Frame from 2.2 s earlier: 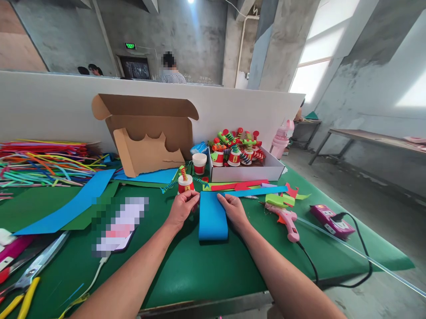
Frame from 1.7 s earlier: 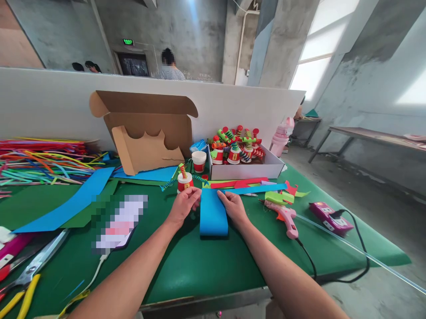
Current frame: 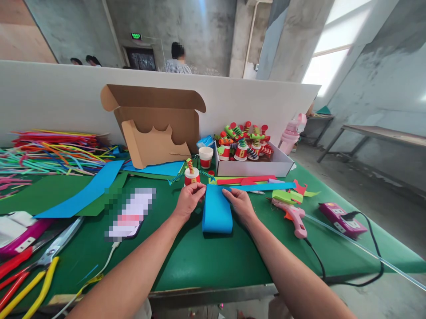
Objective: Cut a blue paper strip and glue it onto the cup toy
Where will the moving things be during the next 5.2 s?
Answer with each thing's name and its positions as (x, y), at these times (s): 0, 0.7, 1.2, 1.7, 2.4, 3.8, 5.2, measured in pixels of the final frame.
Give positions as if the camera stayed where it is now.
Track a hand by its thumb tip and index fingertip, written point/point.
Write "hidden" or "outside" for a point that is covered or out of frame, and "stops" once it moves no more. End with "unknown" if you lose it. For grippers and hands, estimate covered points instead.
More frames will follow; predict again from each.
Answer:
blue paper sheet: (217, 211) (215, 211) (215, 212) (213, 213) (209, 203) outside outside
left hand: (208, 188)/(207, 190) (209, 186)/(207, 190) (209, 188)/(208, 192) (210, 188)/(207, 194) (203, 181)/(200, 187) (226, 292)/(215, 295) (221, 290)/(209, 296)
right hand: (222, 189)/(232, 200) (220, 191)/(225, 199) (220, 192)/(227, 201) (221, 193)/(227, 199) (214, 218)/(215, 216) outside (244, 306)/(229, 305)

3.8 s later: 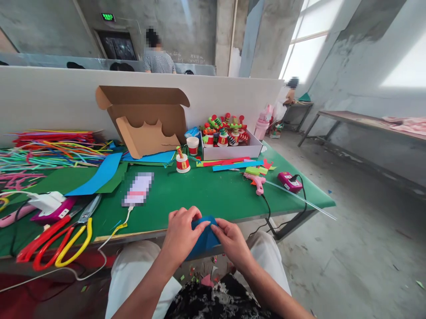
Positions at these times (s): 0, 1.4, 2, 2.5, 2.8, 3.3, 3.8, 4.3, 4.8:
blue paper sheet: (204, 236) (201, 233) (205, 197) (204, 197) (202, 199) (202, 199) (203, 200) (202, 201) (198, 199)
left hand: (206, 220)/(200, 222) (202, 216)/(196, 222) (209, 202)/(210, 191) (222, 214)/(209, 200) (219, 218)/(210, 201) (214, 224)/(205, 206) (199, 208)/(204, 197) (185, 234)/(196, 211) (215, 191)/(212, 181)
right hand: (209, 225)/(203, 231) (213, 218)/(208, 225) (210, 191)/(209, 197) (217, 192)/(213, 187) (211, 195)/(206, 184) (197, 210)/(195, 194) (200, 206)/(195, 197) (199, 210)/(192, 202) (202, 211)/(193, 205)

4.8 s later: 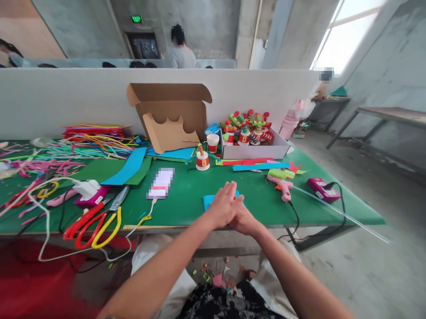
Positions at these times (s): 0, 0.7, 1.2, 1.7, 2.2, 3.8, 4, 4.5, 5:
blue paper sheet: (218, 200) (221, 202) (227, 202) (221, 203) (223, 202) (237, 197) (235, 202) stops
red utility knife: (88, 216) (88, 216) (88, 216) (88, 216) (88, 216) hidden (79, 208) (189, 213) (200, 207)
left hand: (237, 194)/(232, 182) (218, 209)/(207, 194) (205, 216)/(202, 199) (209, 225)/(209, 207) (223, 228)/(214, 208) unknown
right hand: (221, 213)/(212, 206) (229, 205)/(233, 191) (199, 212)/(201, 198) (214, 207)/(218, 193) (248, 200)/(250, 188) (222, 196)/(216, 189) (234, 195)/(232, 187) (231, 200)/(229, 188) (231, 200)/(228, 190)

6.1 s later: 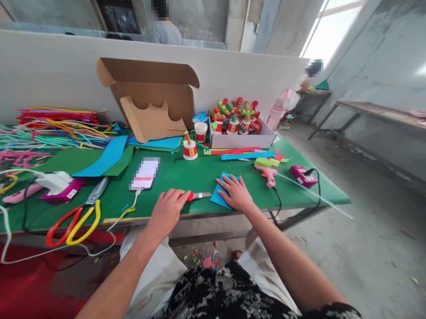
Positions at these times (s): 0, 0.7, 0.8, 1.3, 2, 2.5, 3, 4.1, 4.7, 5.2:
red utility knife: (190, 196) (193, 200) (192, 199) (189, 196) (192, 198) (196, 200) (197, 204) (206, 206) (206, 217) (76, 195)
left hand: (180, 200)/(191, 193) (184, 202)/(194, 196) (183, 201)/(192, 196) (181, 199)/(190, 193) (186, 199)/(196, 195) (186, 201)/(198, 198) (189, 206)/(201, 200) (195, 208)/(208, 203) (197, 218)/(209, 212) (71, 197)/(74, 195)

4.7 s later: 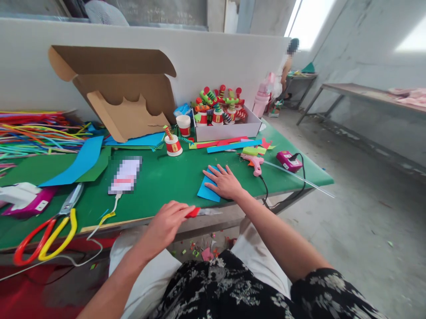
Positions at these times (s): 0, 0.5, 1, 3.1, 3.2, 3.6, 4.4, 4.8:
blue paper sheet: (212, 185) (211, 182) (212, 183) (218, 175) (218, 175) (216, 178) (197, 165) (210, 166)
red utility knife: (193, 212) (48, 206) (47, 206) (40, 217) stops
left hand: (182, 214)/(195, 207) (36, 210)/(41, 207) (53, 205)/(59, 201) unknown
right hand: (204, 184)/(202, 171) (212, 175)/(209, 165) (206, 197)/(206, 177) (230, 172)/(232, 184) (229, 172)/(231, 184) (228, 174)/(230, 186) (209, 154)/(209, 166) (220, 153)/(216, 164)

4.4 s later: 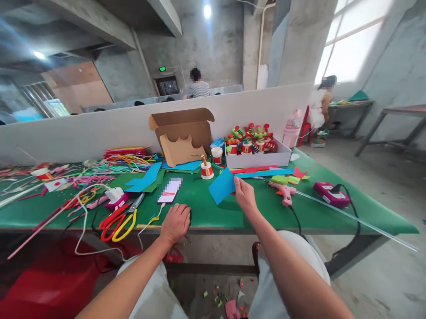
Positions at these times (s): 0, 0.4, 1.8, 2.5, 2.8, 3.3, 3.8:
blue paper sheet: (222, 186) (233, 188) (226, 191) (233, 201) (227, 207) (216, 200) (206, 189)
left hand: (188, 213)/(192, 210) (188, 213)/(191, 213) (187, 212)/(189, 212) (188, 212)/(190, 212) (189, 212)/(191, 213) (195, 164)/(203, 176) (206, 172)/(207, 181)
right hand: (233, 176)/(234, 188) (243, 177)/(240, 187) (239, 175)/(237, 186) (247, 185)/(245, 193) (237, 187)/(238, 195) (211, 177)/(222, 184) (209, 170)/(215, 179)

